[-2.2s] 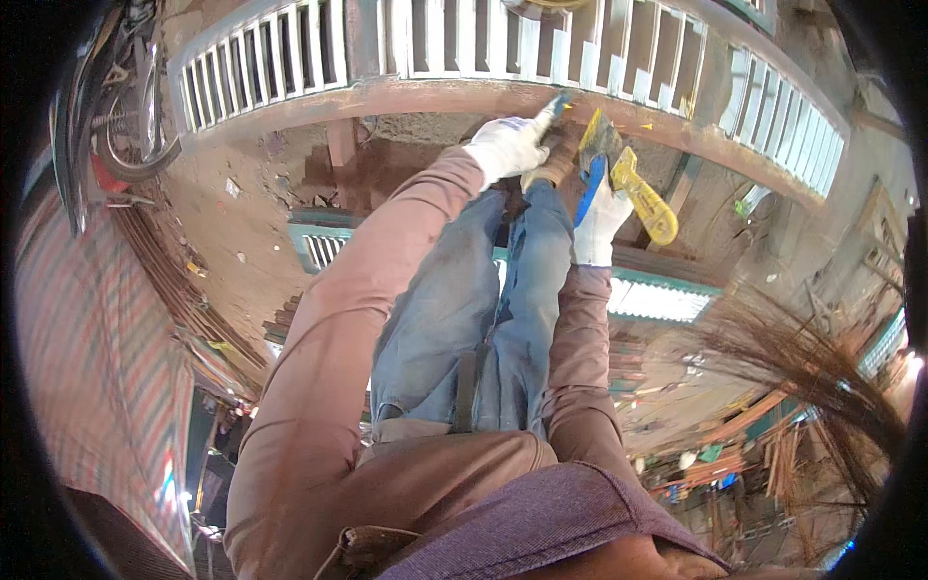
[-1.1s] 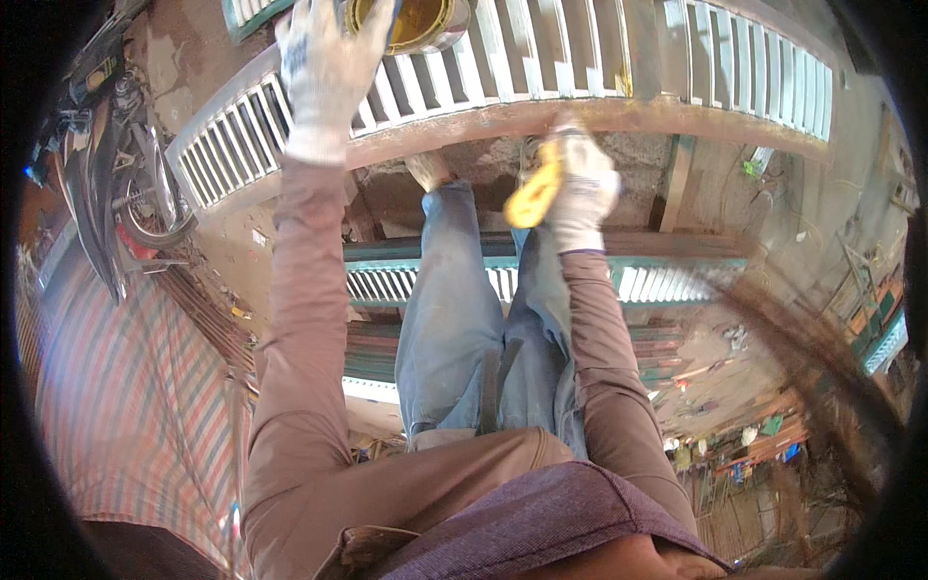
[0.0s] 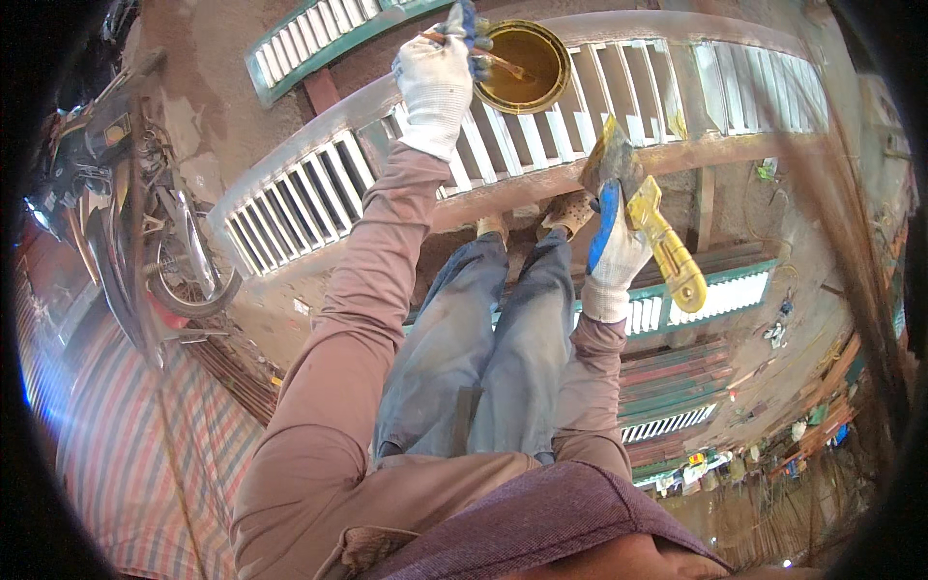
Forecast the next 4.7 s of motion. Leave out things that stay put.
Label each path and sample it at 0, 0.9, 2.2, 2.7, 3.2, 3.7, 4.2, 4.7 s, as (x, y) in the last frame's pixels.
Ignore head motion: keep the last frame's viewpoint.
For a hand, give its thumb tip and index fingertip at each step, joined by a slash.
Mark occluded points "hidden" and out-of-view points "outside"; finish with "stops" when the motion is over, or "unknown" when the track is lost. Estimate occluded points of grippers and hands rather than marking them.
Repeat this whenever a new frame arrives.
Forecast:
putty knife with yellow handle: (645, 207) (607, 167) (686, 193) (613, 198) (609, 233) (614, 231) (590, 246) (536, 263)
orange stirring stick: (486, 57) (495, 86) (468, 62) (468, 62) (468, 62) hidden hidden hidden
left hand: (461, 23)/(465, 38) (473, 72)/(465, 54) (373, 137)/(337, 123) (382, 136)/(341, 121) stops
right hand: (610, 188)/(620, 176) (565, 161)/(574, 140) (683, 186)/(686, 165) (621, 196)/(621, 175) (592, 221)/(596, 203) (611, 210)/(616, 196) (587, 221)/(583, 203) (544, 247)/(537, 223)

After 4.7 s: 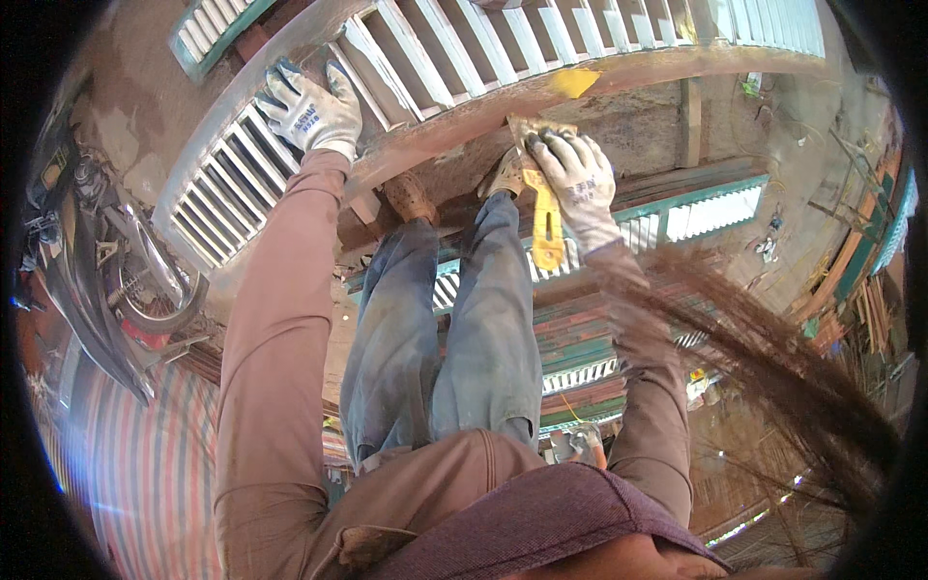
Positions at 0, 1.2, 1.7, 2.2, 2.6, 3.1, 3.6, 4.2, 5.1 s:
putty knife with yellow handle: (541, 188) (459, 211) (525, 171) (532, 187) (499, 217) (529, 144) (437, 187) (461, 193) (436, 231)
left hand: (336, 66)/(281, 62) (354, 57)/(297, 51) (342, 60)/(284, 57) (346, 61)/(288, 54) (343, 61)/(285, 57) (336, 75)/(274, 60) (257, 136)/(217, 130) unknown
right hand: (547, 169)/(536, 142) (455, 188)/(455, 169) (527, 145)/(530, 124) (521, 160)/(514, 142) (503, 193)/(496, 168) (529, 135)/(524, 106) (443, 169)/(430, 145) (475, 178)/(469, 151) (439, 209)/(418, 189)

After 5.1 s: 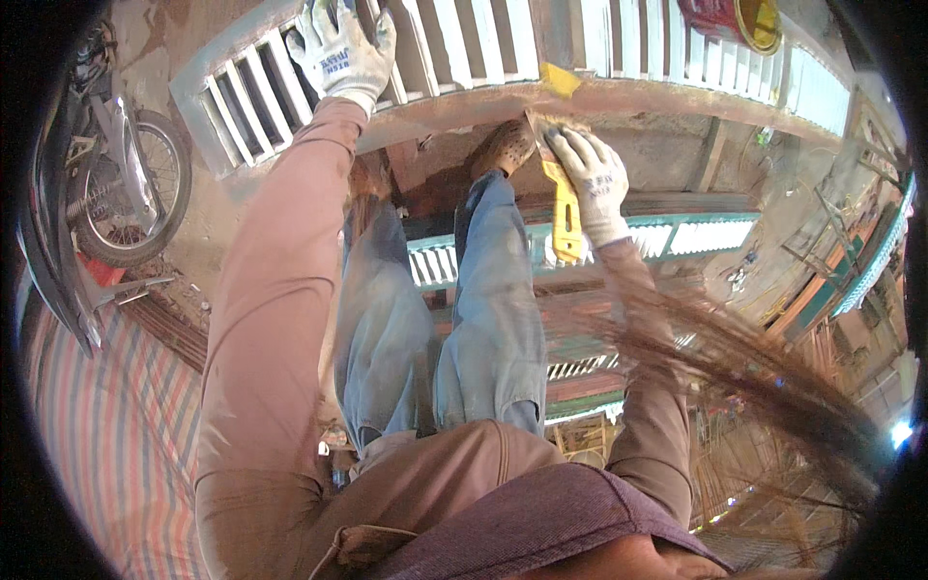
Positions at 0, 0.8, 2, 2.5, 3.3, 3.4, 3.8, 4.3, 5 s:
putty knife with yellow handle: (560, 183) (572, 160) (595, 186) (669, 66) (622, 16) (629, 28) (637, 7) outside outside
left hand: (388, 16)/outside (390, 17)/outside (405, 15)/outside (384, 30)/(349, 1) (387, 19)/outside (387, 21)/outside (465, 76)/(402, 69) (418, 88)/(372, 97) (422, 85)/(382, 86)
right hand: (567, 163)/(556, 136) (580, 137)/(569, 111) (590, 162)/(576, 139) (632, 34)/(602, 21) outside (612, 6)/(578, 1) outside outside outside

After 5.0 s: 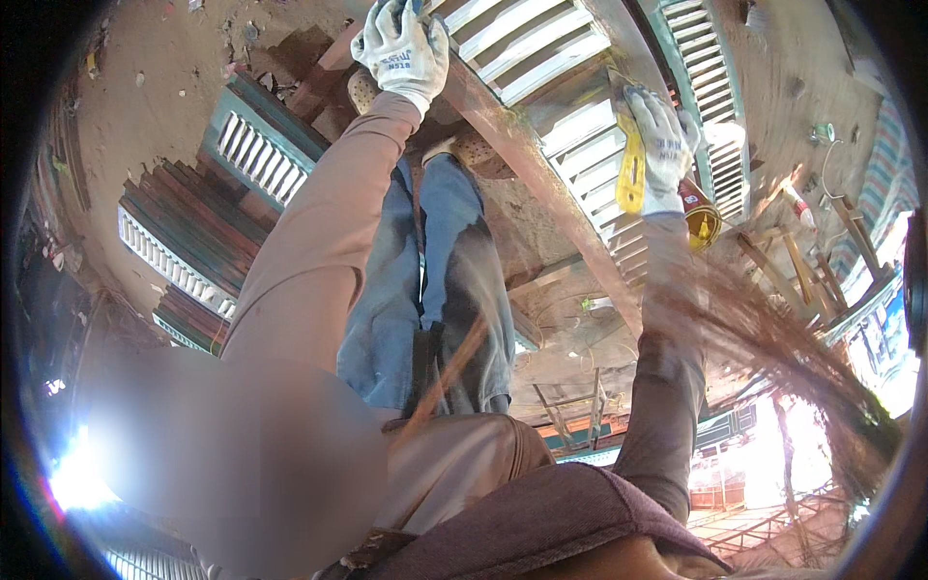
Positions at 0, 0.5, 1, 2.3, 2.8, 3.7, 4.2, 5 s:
putty knife with yellow handle: (631, 145) (605, 168) (602, 168) (564, 173) (586, 182) (552, 202) (558, 209) (551, 198)
left hand: (441, 23)/outside (444, 23)/outside (422, 31)/(402, 0) (450, 24)/outside stops
right hand: (626, 126)/(627, 103) (602, 133)/(587, 117) (603, 132)/(602, 108) (576, 150)/(567, 134) (591, 159)/(581, 137) (556, 168)/(545, 153) (559, 178)/(550, 163) (560, 165)/(548, 144)

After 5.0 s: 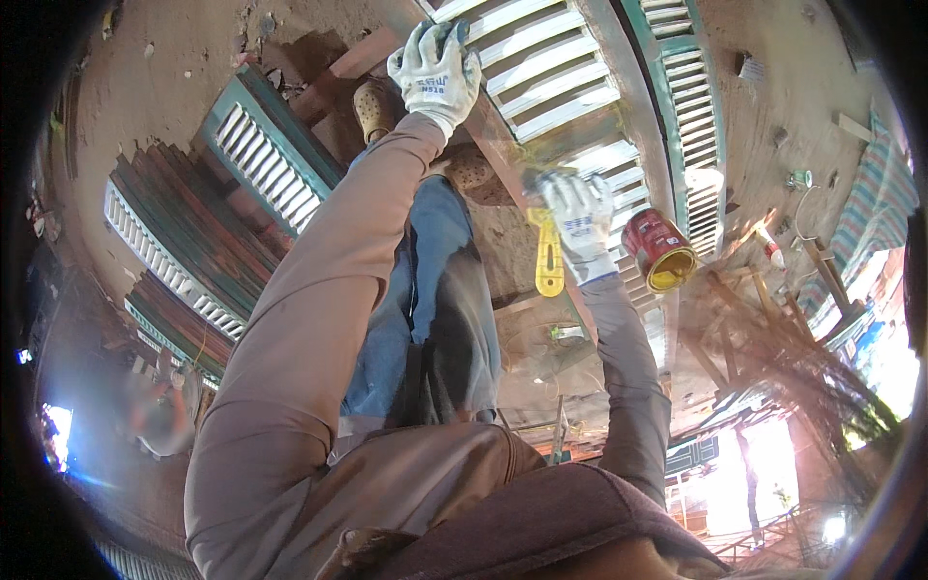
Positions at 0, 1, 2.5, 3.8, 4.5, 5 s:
putty knife with yellow handle: (545, 229) (556, 126) (563, 111) (552, 188) (469, 309) (453, 307)
red can of yellow putty: (660, 249) (660, 249) (660, 249) (660, 249) (658, 249) (557, 12)
orange stirring stick: hidden (704, 269) (704, 269) (704, 269) (703, 261) (652, 4)
left hand: (476, 55)/(465, 24) (460, 61)/(450, 30) (493, 3)/outside outside (648, 255)/(665, 196) (551, 5)/outside
right hand: (557, 199)/(549, 179) (562, 143)/(593, 130) (572, 134)/(596, 129) (545, 167)/(544, 163) (469, 290)/(471, 289) (449, 283)/(457, 281)

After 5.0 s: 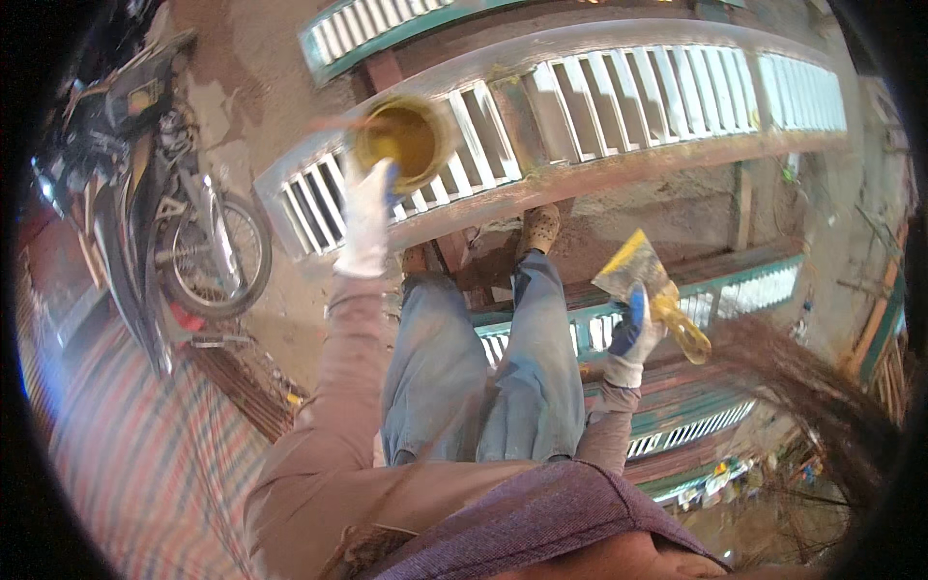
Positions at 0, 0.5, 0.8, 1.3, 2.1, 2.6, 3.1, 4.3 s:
putty knife with yellow handle: (660, 300) (516, 322) (481, 352) (436, 313) (361, 252) (402, 262) (562, 231) (517, 238)
red can of yellow putty: (402, 142) (365, 184) (371, 171) stops
orange stirring stick: (348, 125) (291, 203) (276, 209) (305, 191) (259, 253) (304, 223) (345, 176) (463, 121)
left hand: (386, 160)/(367, 132) (319, 188)/(306, 170) (301, 199)/(296, 183) (310, 166)/(323, 171) (251, 246)/(255, 239) (305, 226)/(296, 204) (354, 181)/(362, 169) (299, 186)/(278, 176)
right hand: (633, 292)/(644, 281) (484, 310)/(498, 301) (454, 339)/(463, 326) (413, 301)/(430, 287) (333, 246)/(350, 228) (371, 262)/(375, 249) (560, 226)/(569, 207) (519, 228)/(517, 206)

